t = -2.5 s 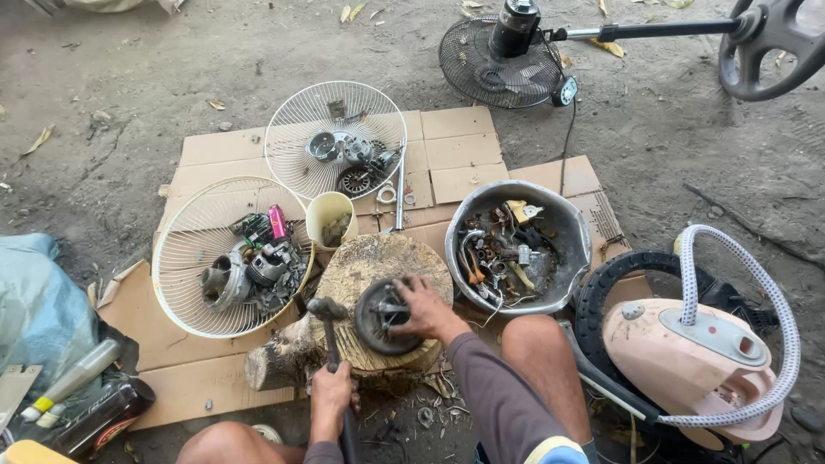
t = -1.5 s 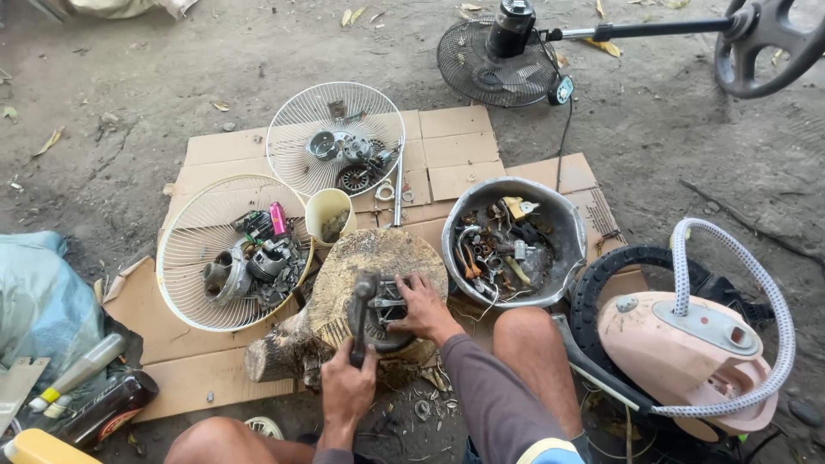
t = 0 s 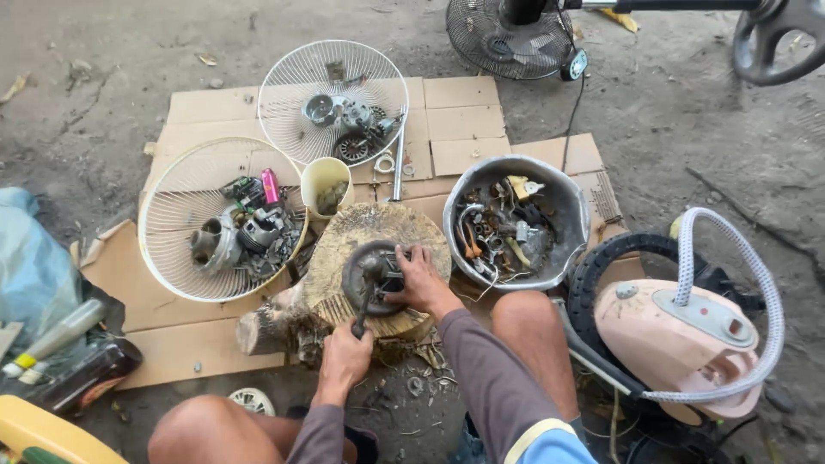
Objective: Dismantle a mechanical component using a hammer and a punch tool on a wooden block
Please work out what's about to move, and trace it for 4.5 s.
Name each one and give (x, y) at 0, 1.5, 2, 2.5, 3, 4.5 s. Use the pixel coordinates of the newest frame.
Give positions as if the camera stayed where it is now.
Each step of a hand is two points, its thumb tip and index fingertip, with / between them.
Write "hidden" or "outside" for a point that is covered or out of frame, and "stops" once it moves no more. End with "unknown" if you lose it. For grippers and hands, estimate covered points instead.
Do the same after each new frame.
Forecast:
ball-peen hammer with dark handle: (363, 307) (334, 320) (336, 314) (280, 308) (357, 294) (348, 316)
left hand: (364, 332)/(364, 333) (345, 335)/(353, 349) (346, 332)/(352, 344) (342, 298)/(350, 301) (369, 317)/(373, 325) (360, 338)/(366, 340)
right hand: (391, 300)/(398, 245) (410, 281)/(393, 261) (398, 290)/(407, 239) (396, 295)/(407, 243) (397, 293)/(413, 242) (327, 203)/(334, 198)

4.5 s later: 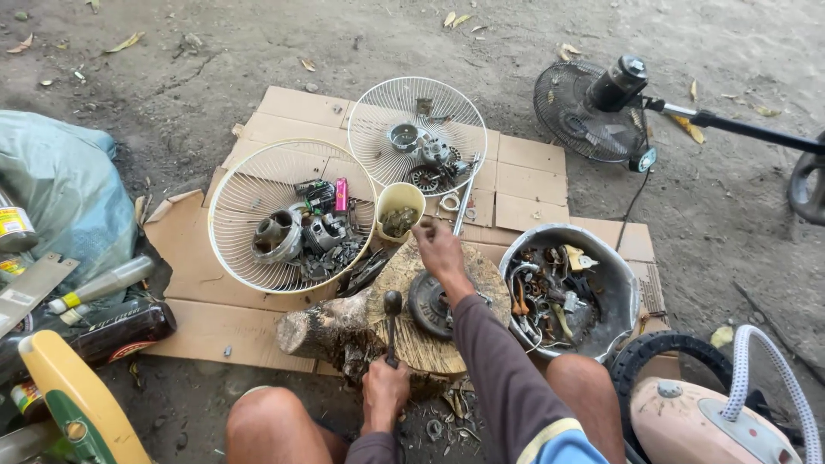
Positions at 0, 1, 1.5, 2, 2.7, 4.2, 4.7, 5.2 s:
ball-peen hammer with dark handle: (391, 340) (387, 335) (391, 333) (389, 329) (380, 327) (435, 342) (457, 323) (436, 344)
dark wheel with metal bracket: (436, 305) (445, 301) (443, 298) (444, 300) (451, 326) stops
left hand: (396, 365)/(401, 369) (393, 359)/(396, 369) (397, 358)/(399, 367) (395, 355)/(393, 366) (388, 356)/(389, 365) (439, 359)/(436, 363) (469, 349)/(467, 336) (433, 368)/(426, 370)
right hand: (416, 229)/(419, 226) (468, 289)/(464, 284) (438, 315)/(446, 277) (417, 321)/(435, 260) (460, 352)/(468, 290) (447, 348)/(466, 298) stops

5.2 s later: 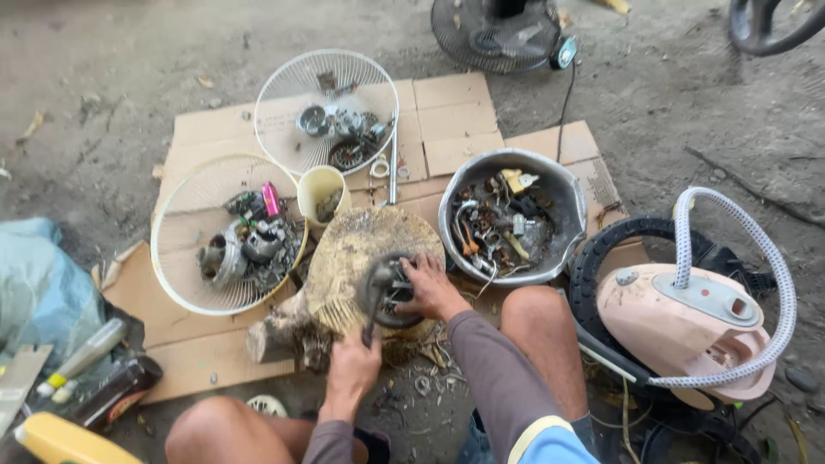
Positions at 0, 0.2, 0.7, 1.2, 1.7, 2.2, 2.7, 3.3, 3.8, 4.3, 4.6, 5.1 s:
ball-peen hammer with dark handle: (373, 313) (359, 317) (376, 315) (317, 336) (353, 324) (339, 311) (367, 324) (273, 344) (361, 314) (362, 318) (267, 368) (354, 312)
dark wheel with metal bracket: (394, 290) (396, 287) (397, 285) (398, 281) (406, 279) (390, 302) (389, 300) (389, 300) (388, 287) (389, 290) (388, 291) (386, 275)
left hand: (374, 337)/(371, 340) (369, 336)/(372, 337) (381, 335)/(384, 335) (313, 326)/(330, 326) (363, 339)/(369, 352) (355, 327)/(363, 330) (373, 337)/(372, 335) (260, 425)/(179, 439) (371, 329)/(369, 331) (373, 336)/(373, 333) (251, 334)/(258, 361) (369, 326)/(371, 332)
right hand: (402, 308)/(403, 259) (399, 311)/(406, 257) (399, 308)/(405, 253) (396, 305)/(405, 252) (402, 299)/(408, 243) (394, 319)/(398, 262) (394, 315)/(393, 260) (391, 316)/(399, 259) (387, 304)/(395, 255) (389, 310)/(394, 257) (391, 313)/(396, 262) (392, 300)/(400, 247)

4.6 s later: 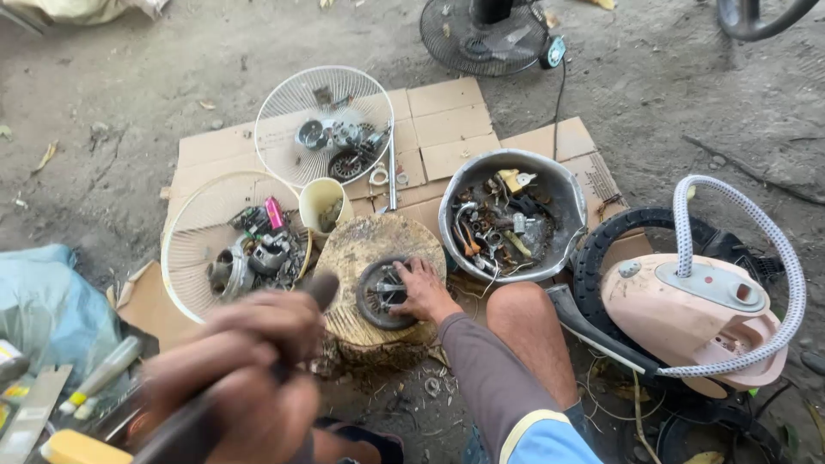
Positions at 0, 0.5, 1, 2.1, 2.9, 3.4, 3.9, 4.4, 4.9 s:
ball-peen hammer with dark handle: (258, 367) (355, 313) (359, 309) (298, 327) (370, 310) (290, 327) (357, 317) (356, 337) (378, 330)
dark wheel with metal bracket: (389, 291) (387, 276) (388, 280) (385, 275) (388, 273) (385, 274) (393, 258) (399, 263) (400, 262)
left hand: (241, 335)/(249, 361) (370, 327)/(372, 333) (374, 324)/(377, 332) (350, 293)/(360, 287) (381, 325)/(380, 323) (293, 333)/(243, 298) (370, 336)/(369, 340) (370, 355)/(358, 348) (355, 313)/(326, 295)
right hand: (393, 313)/(396, 262) (394, 301)/(399, 247) (397, 312)/(410, 247) (393, 307)/(402, 254) (398, 304)/(401, 250) (399, 305)/(401, 250) (398, 297)/(399, 240) (391, 265)/(406, 224) (398, 266)/(415, 235)

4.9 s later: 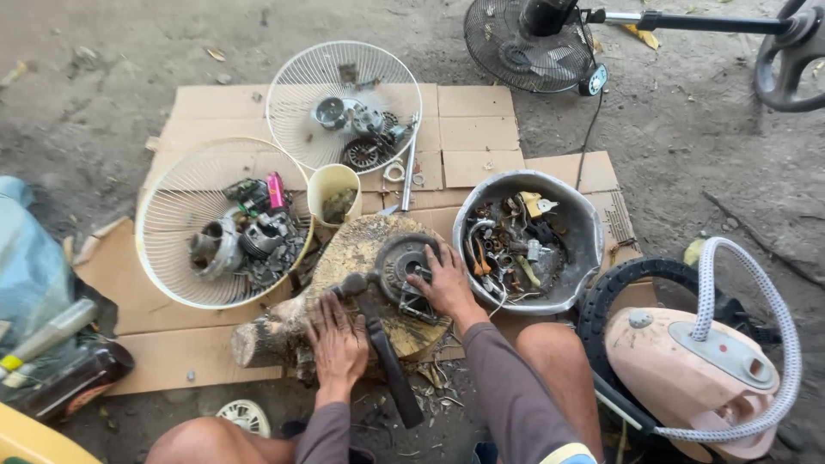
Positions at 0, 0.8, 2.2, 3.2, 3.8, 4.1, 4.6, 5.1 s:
ball-peen hammer with dark handle: (378, 339) (379, 325) (342, 335) (351, 337) (357, 339) (357, 336) (357, 334) (399, 344)
dark wheel with metal bracket: (410, 271) (407, 266) (409, 304) stops
left hand: (357, 319)/(328, 294) (411, 356)/(384, 351) (347, 377)/(346, 370) (360, 365)/(350, 369) (352, 382)/(352, 369) (362, 365)/(352, 373) (367, 362)/(360, 377) (393, 371)/(388, 372)
right hand: (409, 275)/(428, 245) (396, 286)/(425, 248) (407, 340)/(405, 269) (423, 329)/(433, 269) (421, 318)/(440, 270) (419, 331)/(436, 268) (425, 341)/(431, 281) (435, 344)/(437, 285)

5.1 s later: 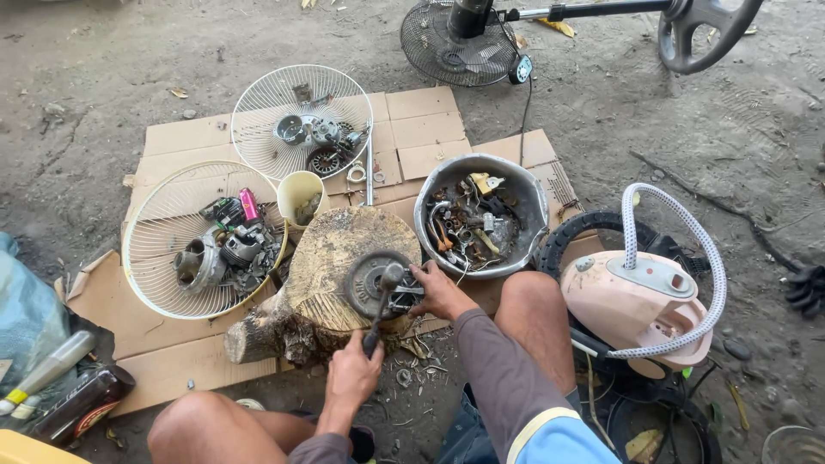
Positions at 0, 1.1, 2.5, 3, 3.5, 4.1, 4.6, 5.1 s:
ball-peen hammer with dark handle: (378, 320) (383, 326) (383, 319) (387, 295) (334, 329) (321, 336) (360, 313) (369, 305)
dark wheel with metal bracket: (383, 285) (384, 291) (382, 282) (382, 262) (387, 273) (379, 293) (379, 290) (389, 292)
left hand: (375, 345)/(371, 347) (387, 353)/(385, 357) (390, 339)/(390, 342) (388, 296)/(388, 275) (347, 342)/(351, 354) (330, 339)/(335, 349) (372, 330)/(369, 333) (384, 323)/(382, 327)
right hand: (413, 318)/(407, 266) (420, 266)/(430, 279) (417, 261)/(430, 275) (422, 245)/(431, 257) (406, 244)/(416, 237) (400, 257)/(401, 262) (417, 263)/(429, 272) (415, 263)/(424, 274)

